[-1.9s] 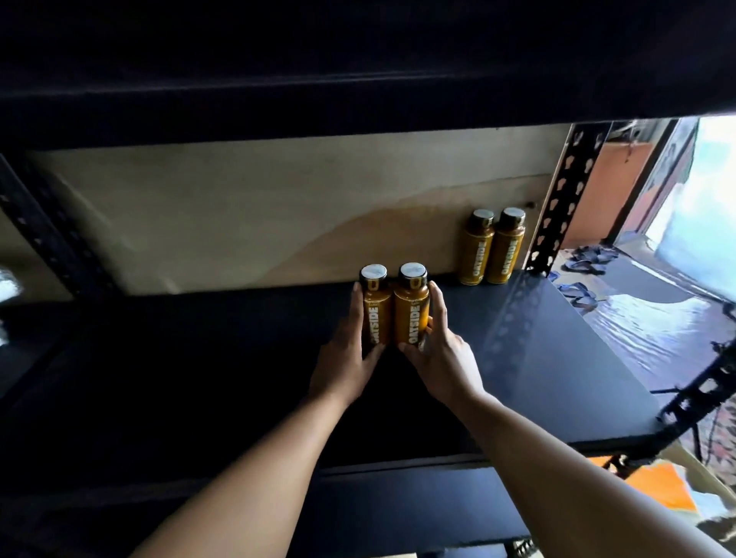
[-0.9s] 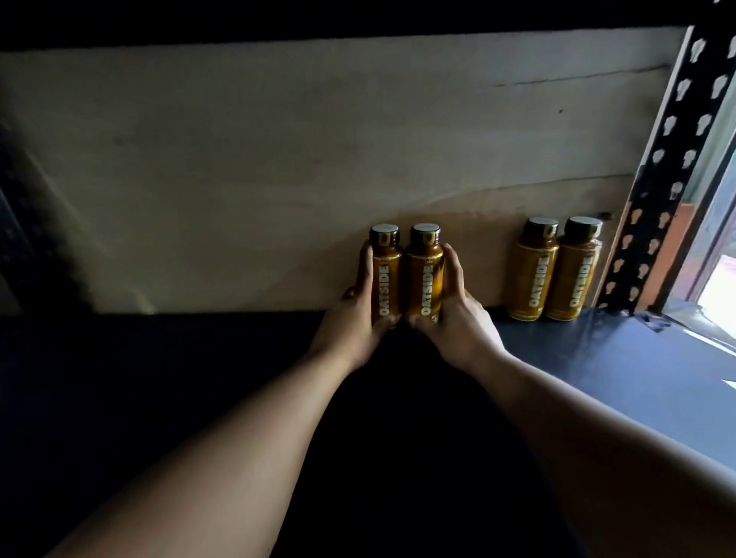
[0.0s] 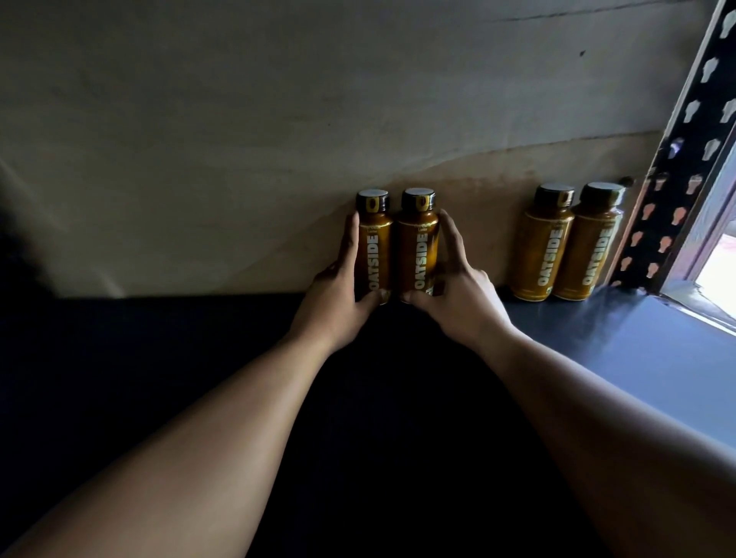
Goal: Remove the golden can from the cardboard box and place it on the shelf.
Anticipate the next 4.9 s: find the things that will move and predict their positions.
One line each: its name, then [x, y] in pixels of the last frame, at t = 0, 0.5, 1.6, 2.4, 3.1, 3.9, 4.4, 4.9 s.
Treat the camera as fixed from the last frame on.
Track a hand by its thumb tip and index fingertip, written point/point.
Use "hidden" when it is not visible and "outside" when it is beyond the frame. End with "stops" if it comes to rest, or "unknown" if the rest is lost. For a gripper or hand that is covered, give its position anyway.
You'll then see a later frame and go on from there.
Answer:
left hand: [388, 288]/[350, 208] [387, 288]/[349, 210] [394, 366]/[352, 290] outside outside outside outside outside
right hand: [407, 291]/[446, 207] [407, 293]/[449, 208] [428, 356]/[453, 305] outside outside outside outside outside

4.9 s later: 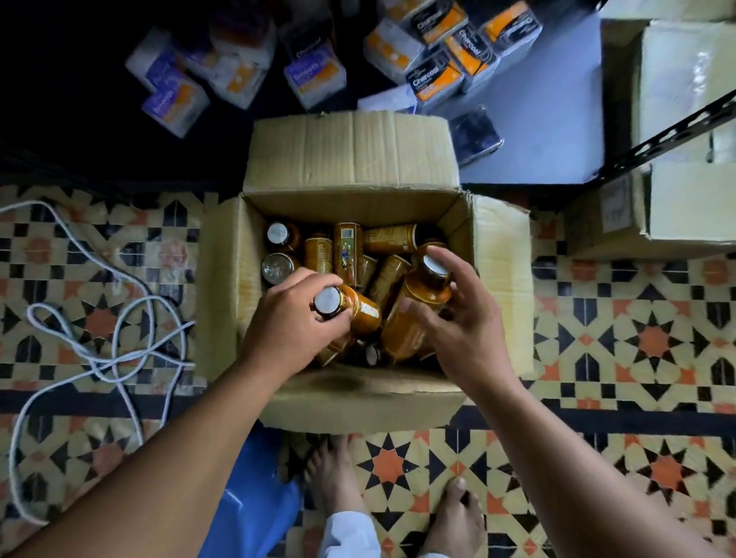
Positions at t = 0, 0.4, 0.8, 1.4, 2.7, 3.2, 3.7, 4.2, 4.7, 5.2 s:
golden Oatside bottle: [350, 308] [350, 241] hidden hidden hidden hidden hidden hidden hidden hidden
left hand: [347, 314]/[340, 280] [334, 240]/[284, 69] unknown
right hand: [405, 303]/[428, 248] [600, 268]/outside unknown

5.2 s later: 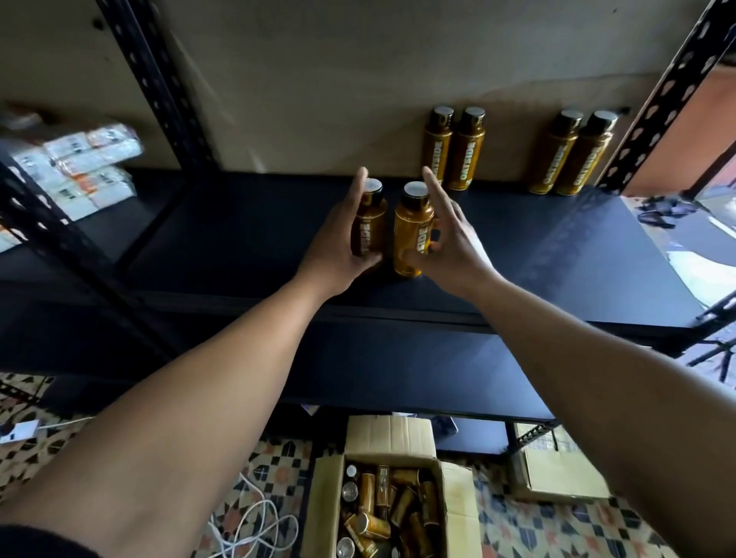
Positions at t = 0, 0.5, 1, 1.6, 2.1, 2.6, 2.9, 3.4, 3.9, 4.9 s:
golden Oatside bottle: [369, 222] [350, 211] [347, 172] [332, 148] [329, 144] [326, 143] [326, 144] stops
golden Oatside bottle: [413, 229] [387, 212] [377, 173] [360, 148] [357, 144] [355, 144] [355, 144] [355, 150] stops
left hand: [385, 256]/[360, 171] [370, 245]/[331, 175] [356, 207]/[329, 147] [331, 178]/[316, 124] [339, 171]/[310, 121] [338, 173]/[310, 120] [339, 174]/[310, 121] [326, 214]/[315, 177] [338, 270]/[338, 250] [374, 493]/[372, 464]
right hand: [405, 253]/[425, 172] [377, 247]/[410, 184] [369, 205]/[400, 151] [353, 177]/[378, 127] [349, 173]/[378, 127] [351, 177]/[374, 123] [349, 177]/[376, 124] [356, 211]/[377, 188] [352, 272]/[365, 262] [398, 493]/[401, 474]

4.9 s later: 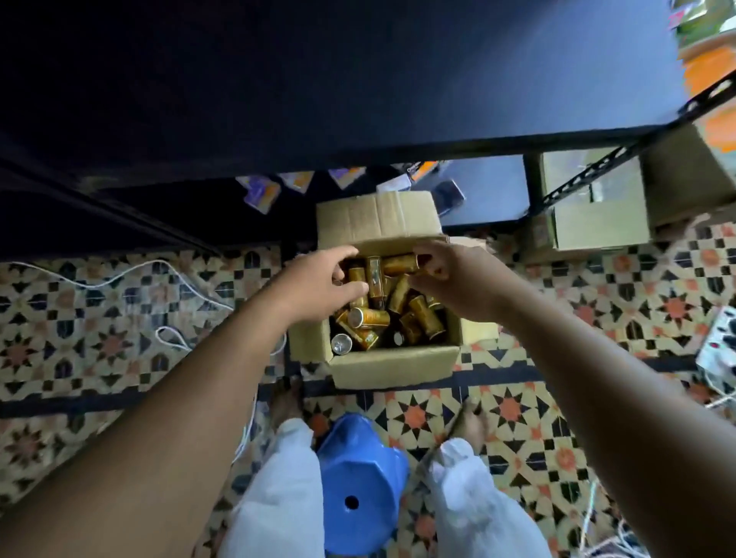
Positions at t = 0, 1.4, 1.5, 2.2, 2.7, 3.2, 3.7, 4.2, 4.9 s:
golden Oatside bottle: [375, 277] [384, 282] [385, 283] [380, 290] [388, 262] [436, 211] hidden hidden hidden
golden Oatside bottle: hidden [420, 281] [421, 280] [419, 281] [442, 250] [529, 155] hidden hidden hidden
left hand: [371, 284]/[359, 245] [393, 276]/[371, 256] [393, 276]/[371, 256] [390, 290]/[375, 275] [387, 266]/[367, 257] [452, 256]/[423, 160] unknown
right hand: [410, 277]/[411, 251] [411, 284]/[438, 273] [415, 283]/[444, 272] [411, 292]/[431, 273] [426, 268]/[452, 238] [471, 217]/[513, 163] unknown

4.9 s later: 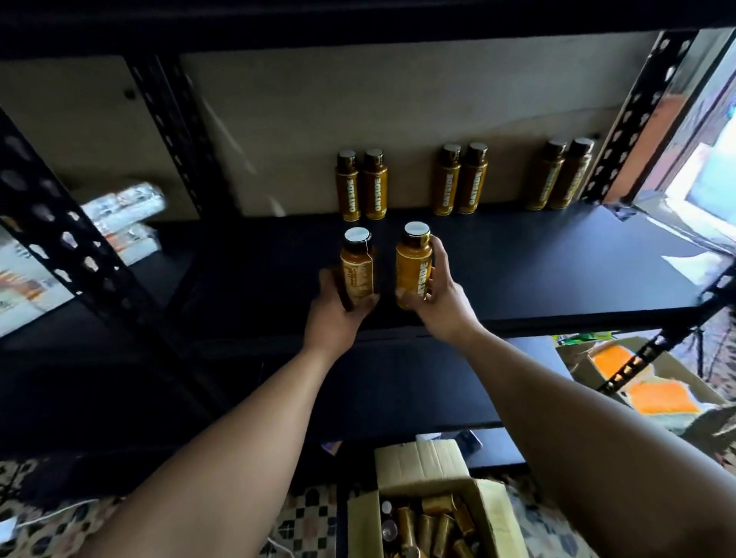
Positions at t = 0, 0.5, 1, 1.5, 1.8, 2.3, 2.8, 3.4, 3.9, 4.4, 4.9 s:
golden Oatside bottle: [358, 268] [350, 271] [350, 268] [348, 265] [345, 264] [340, 264] [340, 264] [350, 266] [294, 268] [259, 254] [263, 226]
golden Oatside bottle: [413, 265] [412, 264] [412, 265] [389, 264] [389, 260] [391, 259] [390, 259] [385, 262] [330, 264] [294, 252] [293, 225]
left hand: [376, 297]/[347, 274] [378, 299]/[338, 262] [367, 299]/[330, 240] [368, 297]/[326, 239] [362, 292]/[318, 234] [363, 292]/[310, 236] [356, 295]/[318, 245] [363, 298]/[328, 244] [308, 300]/[268, 246] [272, 280]/[228, 233] [271, 250]/[235, 204]
right hand: [400, 289]/[431, 232] [401, 293]/[429, 232] [398, 291]/[433, 232] [381, 297]/[411, 230] [380, 294]/[411, 229] [381, 293]/[422, 228] [381, 292]/[416, 229] [379, 298]/[410, 233] [328, 299]/[344, 234] [289, 284]/[305, 224] [287, 254]/[302, 199]

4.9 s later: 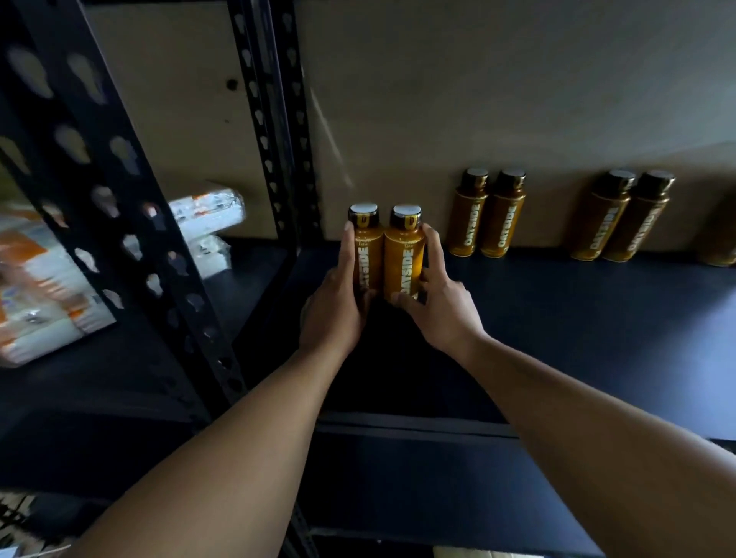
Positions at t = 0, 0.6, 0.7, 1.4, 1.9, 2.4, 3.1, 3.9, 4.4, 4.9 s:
golden Oatside bottle: [366, 253] [354, 221] [352, 218] [346, 208] [347, 208] [347, 207] [345, 220] [345, 220] hidden hidden
golden Oatside bottle: [404, 254] [387, 221] [385, 218] [378, 208] [378, 208] [379, 207] [377, 219] [377, 219] hidden hidden
left hand: [376, 285]/[346, 220] [363, 252]/[336, 193] [362, 250]/[335, 191] [357, 239]/[332, 184] [359, 237]/[334, 185] [359, 239]/[334, 184] [400, 289]/[381, 269] [608, 511]/[581, 458] outside outside
right hand: [395, 293]/[430, 222] [382, 256]/[412, 192] [381, 252]/[411, 189] [373, 240]/[401, 181] [374, 240]/[400, 182] [373, 240]/[403, 185] [407, 283]/[420, 255] [662, 515]/[641, 467] outside outside

